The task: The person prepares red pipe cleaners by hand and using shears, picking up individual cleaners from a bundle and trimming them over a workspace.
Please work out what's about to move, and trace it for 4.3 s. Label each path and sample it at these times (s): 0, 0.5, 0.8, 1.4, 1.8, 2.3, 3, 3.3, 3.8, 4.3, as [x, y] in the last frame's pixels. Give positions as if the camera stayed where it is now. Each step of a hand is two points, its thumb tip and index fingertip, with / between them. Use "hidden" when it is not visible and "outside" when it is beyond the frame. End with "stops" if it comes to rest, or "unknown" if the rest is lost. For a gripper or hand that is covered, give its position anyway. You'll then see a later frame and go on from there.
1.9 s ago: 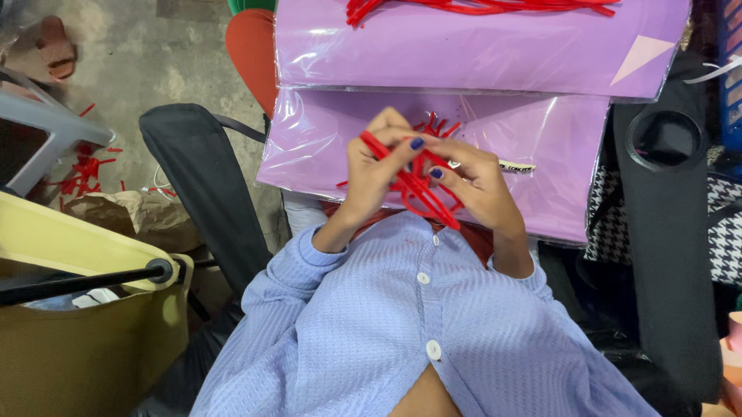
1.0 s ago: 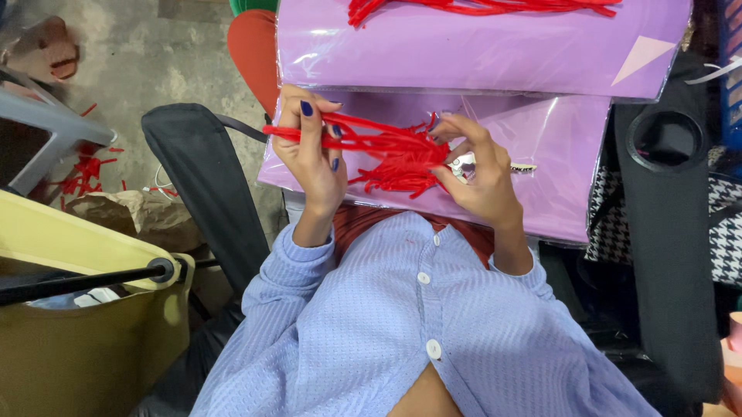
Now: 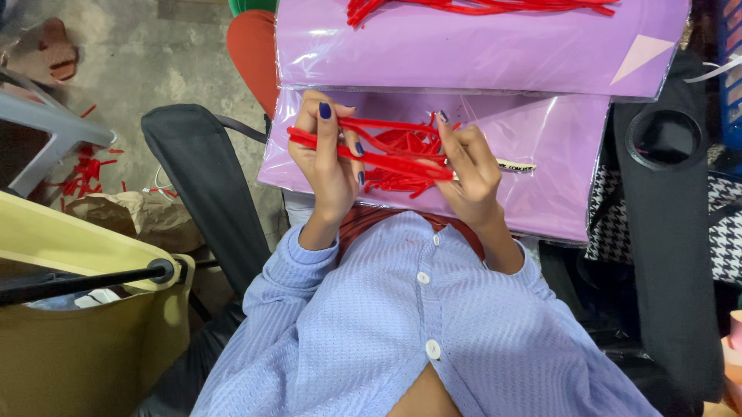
cream-handled pruning shears: [480, 173] [480, 173] [480, 173] [480, 173] [478, 171] [499, 186] [452, 164] [448, 173] [469, 157] [494, 143]
small bunch of red pipe cleaners: [369, 148] [373, 151] [375, 147] [426, 129] [377, 120] [363, 126] [358, 124] [367, 131] [390, 145] [355, 125]
left hand: [319, 103]/[349, 111] [326, 106]/[355, 116] [341, 106]/[365, 112] [429, 134]/[431, 131] [395, 114]/[413, 107] [389, 114]/[403, 113] [369, 98]/[388, 85] [385, 110]/[391, 103] [431, 131]/[434, 119] [397, 120]/[406, 116]
right hand: [418, 151]/[437, 117] [428, 147]/[426, 123] [439, 146]/[428, 133] [453, 142]/[455, 141] [462, 197]/[473, 158] [495, 216]/[504, 168] [481, 188]/[431, 151] [471, 186]/[412, 183] [478, 169]/[438, 161] [500, 156]/[460, 149]

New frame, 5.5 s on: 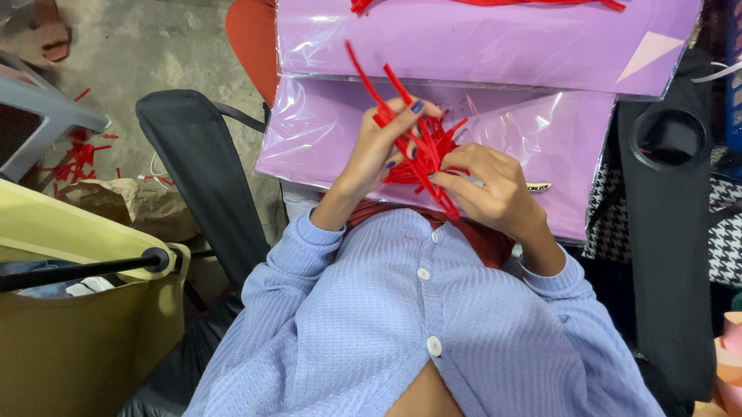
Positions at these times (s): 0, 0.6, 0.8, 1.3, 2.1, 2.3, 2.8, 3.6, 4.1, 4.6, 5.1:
small bunch of red pipe cleaners: [406, 137] [397, 130] [400, 142] [423, 160] [421, 156] [407, 145] [403, 143] [414, 163] [388, 136] [403, 157] [409, 164]
left hand: [417, 107]/[434, 109] [407, 101]/[420, 86] [428, 129]/[444, 114] [451, 151]/[464, 149] [449, 150]/[459, 140] [427, 128]/[436, 125] [415, 123]/[415, 127] [421, 119]/[434, 127] [369, 86]/[372, 98] [406, 116]/[426, 102] [413, 132]/[430, 126]
right hand: [441, 172]/[436, 178] [486, 175]/[477, 172] [476, 159]/[476, 156] [458, 153]/[475, 151] [452, 150]/[476, 142] [453, 148]/[471, 134] [443, 143]/[449, 127] [437, 166]/[445, 149] [540, 145]/[552, 149] [511, 192]/[522, 189] [495, 199]/[498, 196]

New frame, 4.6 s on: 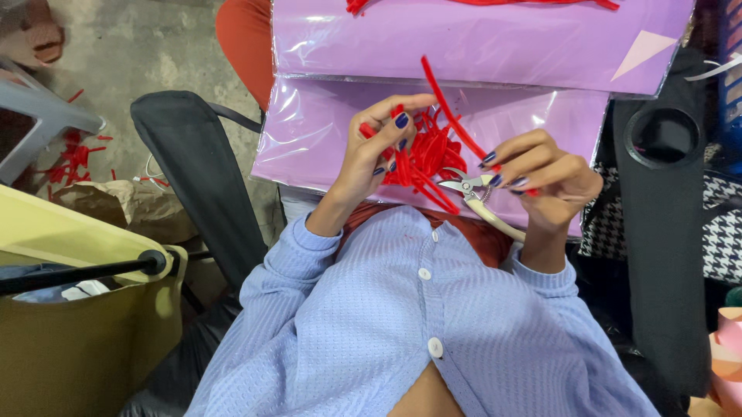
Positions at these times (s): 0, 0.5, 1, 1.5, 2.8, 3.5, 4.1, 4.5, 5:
small bunch of red pipe cleaners: [401, 156] [407, 163] [412, 157] [438, 184] [438, 195] [416, 161] [425, 175] [436, 173] [415, 136]
left hand: [404, 115]/[424, 101] [411, 131]/[428, 126] [416, 117]/[435, 107] [452, 171]/[467, 148] [461, 185]/[477, 168] [411, 120]/[431, 111] [406, 121]/[427, 113] [424, 127]/[435, 108] [442, 139]/[426, 96]
right hand: [509, 191]/[520, 188] [493, 197]/[496, 195] [495, 206]/[498, 207] [466, 171]/[490, 154] [454, 175]/[482, 158] [427, 155]/[439, 131] [434, 148]/[440, 132] [456, 139]/[456, 137] [444, 152]/[445, 142]

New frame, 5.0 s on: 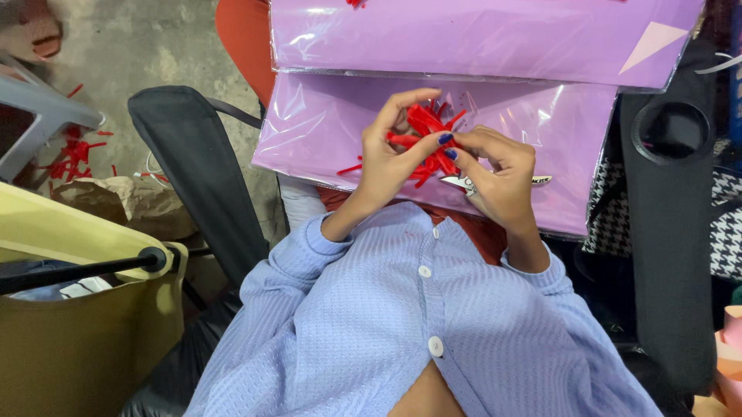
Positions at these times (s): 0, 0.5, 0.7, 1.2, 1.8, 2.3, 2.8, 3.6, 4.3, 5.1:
cream-handled pruning shears: [488, 189] [488, 189] [488, 189] [488, 189] [488, 189] [488, 189] [488, 189] [488, 189] [508, 196] [431, 182]
small bunch of red pipe cleaners: [417, 132] [416, 122] [382, 96] [411, 119] [406, 110] [406, 115] [398, 127] [341, 102] [279, 82] [304, 94]
left hand: [445, 136]/[429, 91] [424, 109]/[436, 100] [374, 83]/[382, 83] [401, 89]/[390, 118] [412, 100]/[423, 96] [420, 104]/[431, 95] [381, 84]/[397, 92] [315, 67]/[331, 66] [221, 89]/[244, 76] [258, 96]/[280, 88]
right hand: [447, 148]/[448, 138] [440, 149]/[434, 146] [447, 161]/[444, 157] [459, 145]/[470, 133] [443, 143]/[452, 138] [436, 143]/[443, 136] [440, 171]/[443, 161] [444, 176]/[465, 138] [505, 208]/[492, 181] [454, 210]/[412, 172]

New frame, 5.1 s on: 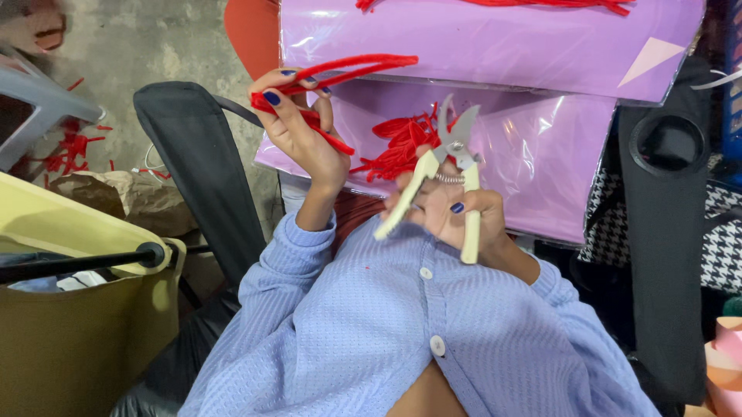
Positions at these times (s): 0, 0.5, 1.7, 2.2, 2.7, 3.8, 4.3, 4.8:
cream-handled pruning shears: [446, 178] [451, 188] [486, 140] [460, 165] stops
small bunch of red pipe cleaners: [315, 93] [354, 111] [330, 119] [379, 113] [427, 141] [431, 159] stops
left hand: [271, 92]/[292, 85] [303, 109]/[330, 103] [285, 94]/[314, 103] [356, 78]/[377, 84] [436, 119]/[438, 123] [453, 147]/[455, 163] [452, 150]/[456, 158] [441, 139]/[438, 153]
right hand: [458, 212]/[418, 174] [463, 217]/[412, 190] [473, 158]/[469, 124] [454, 164]/[454, 153] [460, 185]/[451, 191] [455, 162]/[465, 159] [450, 163]/[457, 163] [454, 155]/[450, 152]

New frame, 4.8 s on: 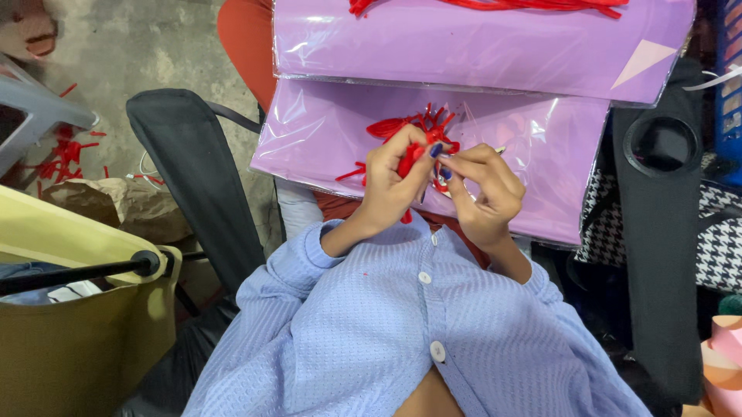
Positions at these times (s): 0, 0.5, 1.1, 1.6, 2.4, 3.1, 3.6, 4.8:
small bunch of red pipe cleaners: [420, 164] [415, 151] [410, 151] [397, 140] [384, 141] [381, 142] [395, 148] [420, 189]
left hand: [435, 146]/[432, 160] [415, 141]/[423, 141] [413, 136]/[426, 137] [389, 108]/[402, 109] [362, 87]/[373, 89] [412, 111]/[433, 105] [422, 125]/[434, 119] [454, 172]/[468, 162]
right hand: [447, 162]/[444, 159] [437, 158]/[447, 138] [436, 161]/[436, 159] [409, 190]/[396, 190] [445, 233]/[434, 230] [472, 179]/[465, 178] [444, 194]/[435, 192] [446, 189]/[445, 202]

